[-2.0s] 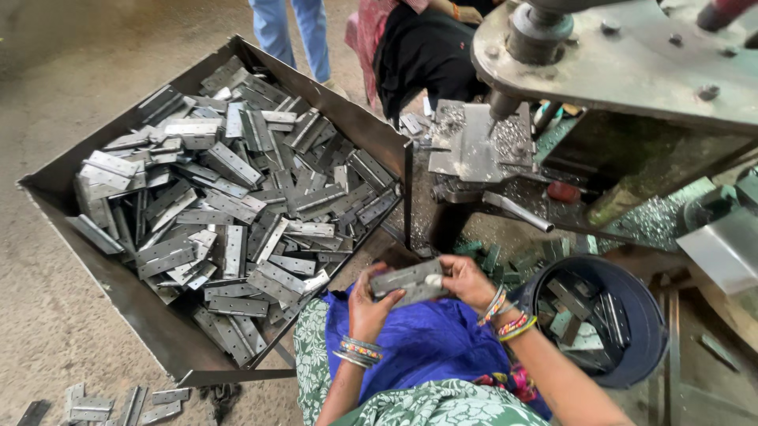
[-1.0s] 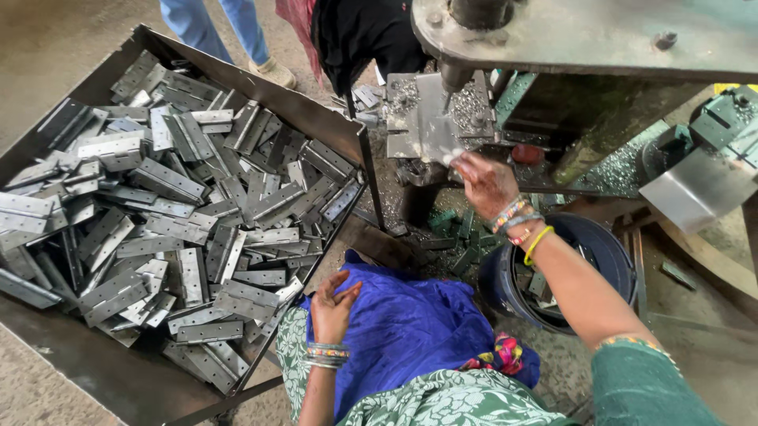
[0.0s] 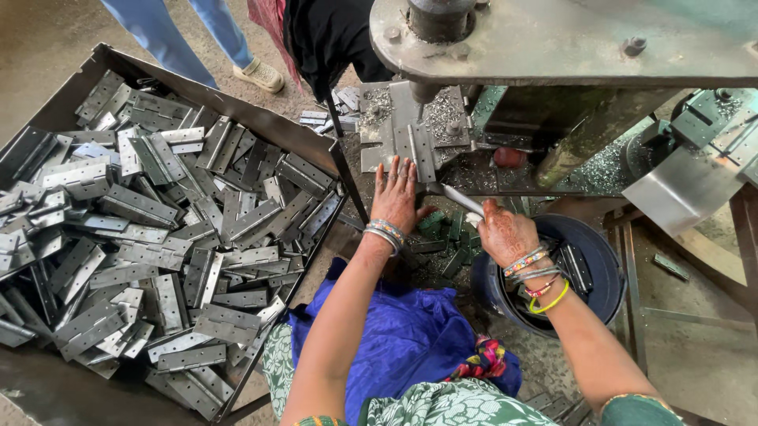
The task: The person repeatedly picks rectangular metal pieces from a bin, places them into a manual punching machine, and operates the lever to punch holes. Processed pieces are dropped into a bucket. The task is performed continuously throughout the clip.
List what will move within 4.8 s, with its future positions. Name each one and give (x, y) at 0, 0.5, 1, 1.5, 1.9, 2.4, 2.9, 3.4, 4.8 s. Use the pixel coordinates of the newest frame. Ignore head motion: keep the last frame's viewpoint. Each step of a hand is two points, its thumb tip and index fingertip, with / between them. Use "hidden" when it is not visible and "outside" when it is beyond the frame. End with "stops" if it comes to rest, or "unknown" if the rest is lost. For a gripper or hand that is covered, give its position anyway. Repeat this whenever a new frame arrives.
steel hinge: (416, 154) (415, 139) (413, 135) (408, 130) (414, 133) (406, 130) (406, 131) (406, 125) (402, 95)
metal lever handle: (464, 201) (465, 195) (464, 202) (461, 185) (459, 175) (452, 232) (461, 224) (466, 216) (455, 225)
left hand: (433, 208)/(410, 163) (427, 191)/(408, 148) (421, 191)/(406, 144) (419, 187)/(403, 140) (422, 191)/(405, 142) (416, 196)/(399, 142) (434, 173)/(402, 139) (408, 156)/(401, 146) (410, 139)/(403, 117)
right hand: (481, 221)/(490, 210) (486, 218)/(494, 210) (485, 228)/(496, 220) (484, 286)/(482, 279) (463, 175)/(472, 157) (459, 253)/(466, 244) (478, 254)/(483, 250) (482, 238)/(491, 230) (464, 246)/(474, 236)

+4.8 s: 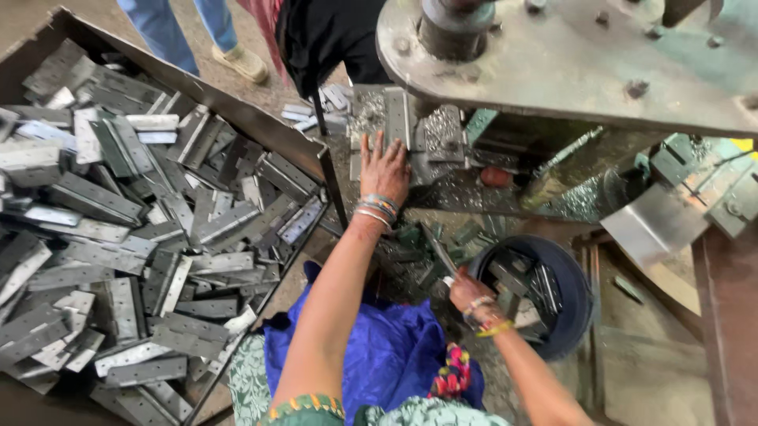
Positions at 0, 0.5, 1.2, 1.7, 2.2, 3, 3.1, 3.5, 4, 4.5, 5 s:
steel hinge: (403, 120) (402, 122) (398, 114) (398, 112) (417, 194) (402, 183) (402, 175) (402, 169) (405, 160) stops
metal lever handle: (443, 254) (447, 250) (448, 247) (444, 253) (461, 250) (454, 245) (453, 244) (449, 241) (441, 261) (442, 262) (439, 269)
left hand: (407, 166)/(401, 142) (408, 168)/(399, 143) (406, 159)/(391, 132) (411, 157)/(395, 129) (417, 231)/(431, 215) (376, 214)/(369, 204) (384, 218)/(378, 205) (404, 200)/(397, 183) (406, 194)/(400, 175) (408, 195)/(400, 186) (404, 199)/(396, 188)
right hand: (452, 278)/(462, 268) (459, 279)/(463, 279) (463, 274)/(471, 265) (459, 287)/(467, 279) (470, 275)/(486, 250) (396, 206)/(393, 198) (396, 208)/(390, 194) (458, 260)/(471, 253) (451, 284)/(463, 267) (451, 285)/(460, 272) (446, 292)/(453, 283)

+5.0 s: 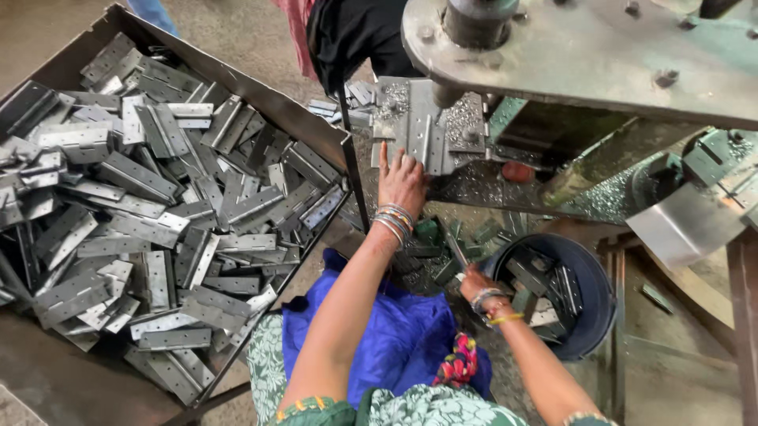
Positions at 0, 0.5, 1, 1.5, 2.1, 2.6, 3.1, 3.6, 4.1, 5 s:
steel hinge: (426, 143) (425, 129) (429, 116) (428, 113) (427, 106) stops
steel hinge: hidden hidden hidden hidden hidden hidden hidden (260, 250) (260, 261) (297, 255)
metal lever handle: (456, 251) (457, 250) (472, 236) (481, 211) (468, 209) (454, 240) (468, 209) (460, 215) (468, 228) (468, 228)
left hand: (424, 178)/(417, 168) (421, 159)/(420, 151) (420, 146)/(423, 138) (424, 155)/(420, 135) (413, 147)/(414, 124) (413, 136)/(414, 115) (328, 241)/(321, 238) (265, 238)/(266, 232) (264, 251)/(263, 245) (283, 251)/(268, 260)
right hand: (462, 275)/(470, 267) (465, 271)/(472, 264) (482, 264)/(491, 252) (464, 311)/(461, 307) (476, 228)/(488, 224) (440, 247)/(453, 251) (471, 229)/(481, 210) (465, 231)/(473, 216) (437, 248)/(441, 233) (334, 262)/(327, 242)

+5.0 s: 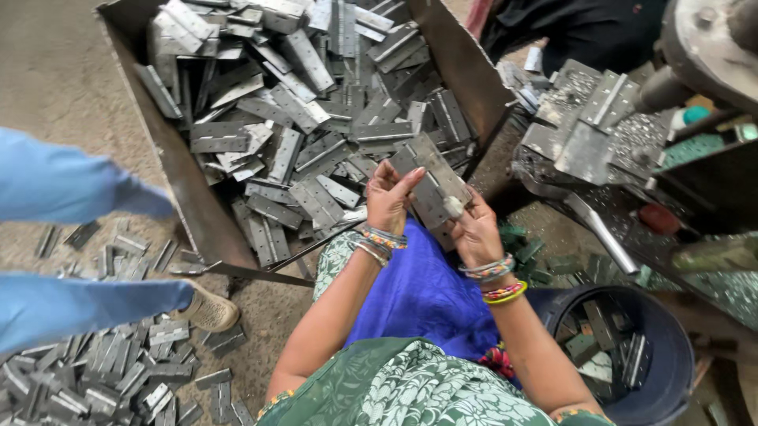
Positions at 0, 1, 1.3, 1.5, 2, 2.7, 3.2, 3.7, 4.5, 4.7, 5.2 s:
steel hinge: (431, 181) (582, 146) (580, 151) (579, 156) (579, 156) (579, 156) (579, 156) (579, 156) (583, 153) (586, 146) (588, 143)
metal lever handle: (604, 234) (604, 234) (604, 234) (604, 234) (604, 234) (604, 234) (604, 234) (604, 234) (591, 234) (592, 235) (552, 259)
left hand: (416, 172)/(398, 175) (372, 235)/(362, 234) (371, 239)/(363, 241) (369, 239)/(361, 241) (367, 238)/(359, 241) (366, 240)/(357, 241) (366, 237)/(360, 239) (325, 237)/(326, 229) (573, 187)/(571, 152) (567, 176)/(569, 146) (563, 174)/(571, 145)
right hand: (455, 205)/(454, 184) (567, 185)/(570, 168) (561, 200)/(568, 183) (537, 203)/(545, 190) (486, 223)/(490, 208) (480, 237)/(485, 223) (494, 252)/(497, 235) (500, 262)/(502, 245) (591, 255)/(607, 261) (593, 258)/(609, 263) (547, 286)/(556, 287)

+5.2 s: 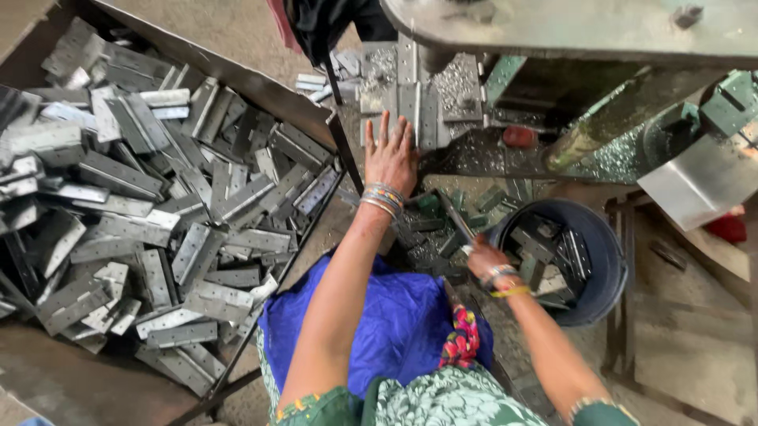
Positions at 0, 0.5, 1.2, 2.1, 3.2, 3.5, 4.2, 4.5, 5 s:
steel hinge: (417, 116) (417, 97) (416, 98) (418, 69) (480, 144) (442, 129) (419, 125) (413, 135) (413, 135)
metal lever handle: (458, 221) (460, 216) (458, 227) (473, 204) (478, 206) (478, 206) (472, 200) (474, 203) (466, 217)
left hand: (416, 151)/(407, 122) (416, 130)/(408, 102) (412, 138)/(405, 107) (427, 111)/(410, 82) (450, 125)/(447, 122) (406, 132)/(398, 117) (430, 161)/(418, 138) (438, 251)/(435, 242) (392, 287)/(399, 284)
right hand: (468, 246)/(477, 241) (474, 246)/(484, 235) (466, 249)/(477, 226) (491, 230)/(498, 222) (495, 176)/(524, 141) (471, 144)/(470, 128) (483, 224)/(492, 197) (476, 219)/(482, 199) (459, 217)/(467, 207)

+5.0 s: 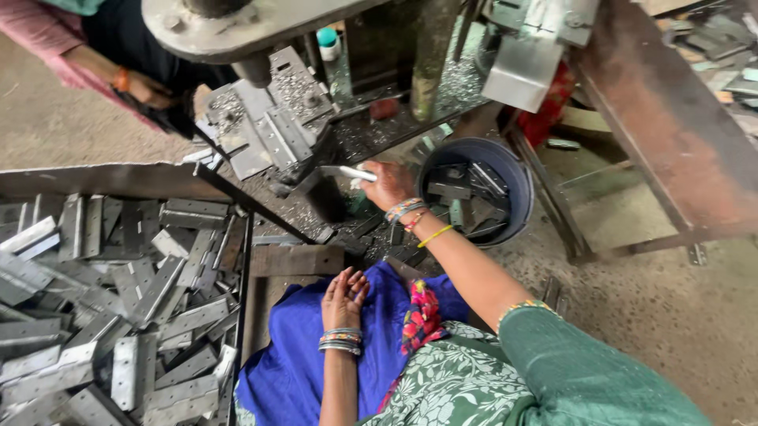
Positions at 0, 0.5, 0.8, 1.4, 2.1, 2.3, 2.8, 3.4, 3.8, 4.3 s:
metal lever handle: (356, 173) (358, 182) (357, 183) (355, 178) (361, 161) (360, 158) (351, 165) (341, 175) (333, 181) hidden
large metal bin of hinges: (95, 314) (95, 314) (95, 314) (95, 314) (95, 314) (95, 314) (95, 314) (95, 314) (77, 342) (88, 315)
left hand: (341, 276)/(347, 271) (352, 275)/(357, 270) (355, 276)/(360, 271) (353, 274)/(357, 268) (359, 247)/(364, 245) (358, 241)/(363, 237) (346, 235)/(352, 229) outside outside outside
right hand: (357, 180)/(360, 169) (357, 184)/(359, 170) (351, 179)/(353, 169) (359, 181)/(362, 172) (365, 162)/(370, 149) (366, 158)/(371, 146) (371, 423)/(365, 417) (261, 278)/(252, 257) (132, 206)/(123, 176) (69, 114)/(120, 121)

